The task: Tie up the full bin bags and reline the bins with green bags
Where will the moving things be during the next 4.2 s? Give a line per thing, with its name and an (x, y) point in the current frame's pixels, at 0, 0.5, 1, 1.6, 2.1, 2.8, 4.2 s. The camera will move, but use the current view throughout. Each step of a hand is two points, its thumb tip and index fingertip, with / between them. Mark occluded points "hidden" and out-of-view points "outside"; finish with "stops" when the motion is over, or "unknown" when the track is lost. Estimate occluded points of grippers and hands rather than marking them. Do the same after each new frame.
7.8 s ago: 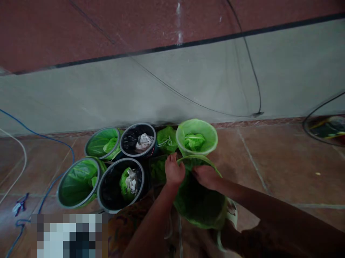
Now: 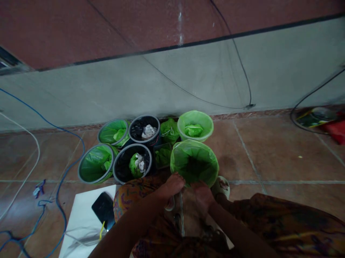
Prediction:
left hand: (181, 184)/(182, 188) (198, 187)/(202, 178) unknown
right hand: (195, 191)/(189, 189) (217, 179)/(209, 178) (193, 182)/(190, 183) (193, 183)/(189, 179) (187, 139)/(184, 140) (190, 142)/(191, 144) (204, 148)/(204, 144)

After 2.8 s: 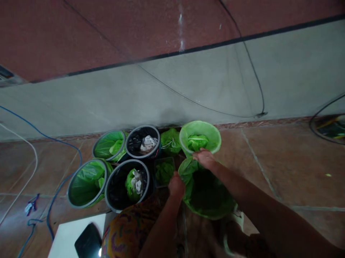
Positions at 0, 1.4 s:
right hand: (194, 159)/(196, 161) (212, 166)/(211, 161)

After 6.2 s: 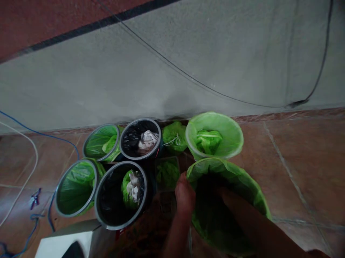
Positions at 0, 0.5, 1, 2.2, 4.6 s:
round green waste bin: (226, 208) (224, 207) (224, 210) (222, 208) (217, 202)
left hand: (186, 181)/(189, 174) (185, 181)/(188, 175) (189, 170)/(181, 158) (189, 172)/(190, 169) (183, 184)/(182, 182)

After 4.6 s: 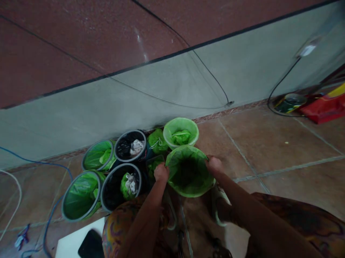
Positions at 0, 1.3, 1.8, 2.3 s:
left hand: (166, 168)/(166, 168) (166, 176)/(167, 174) (168, 179)/(169, 178) (170, 179)/(171, 180)
right hand: (206, 161)/(205, 159) (173, 179)/(172, 182) (170, 166)/(171, 168) (170, 164)/(169, 168)

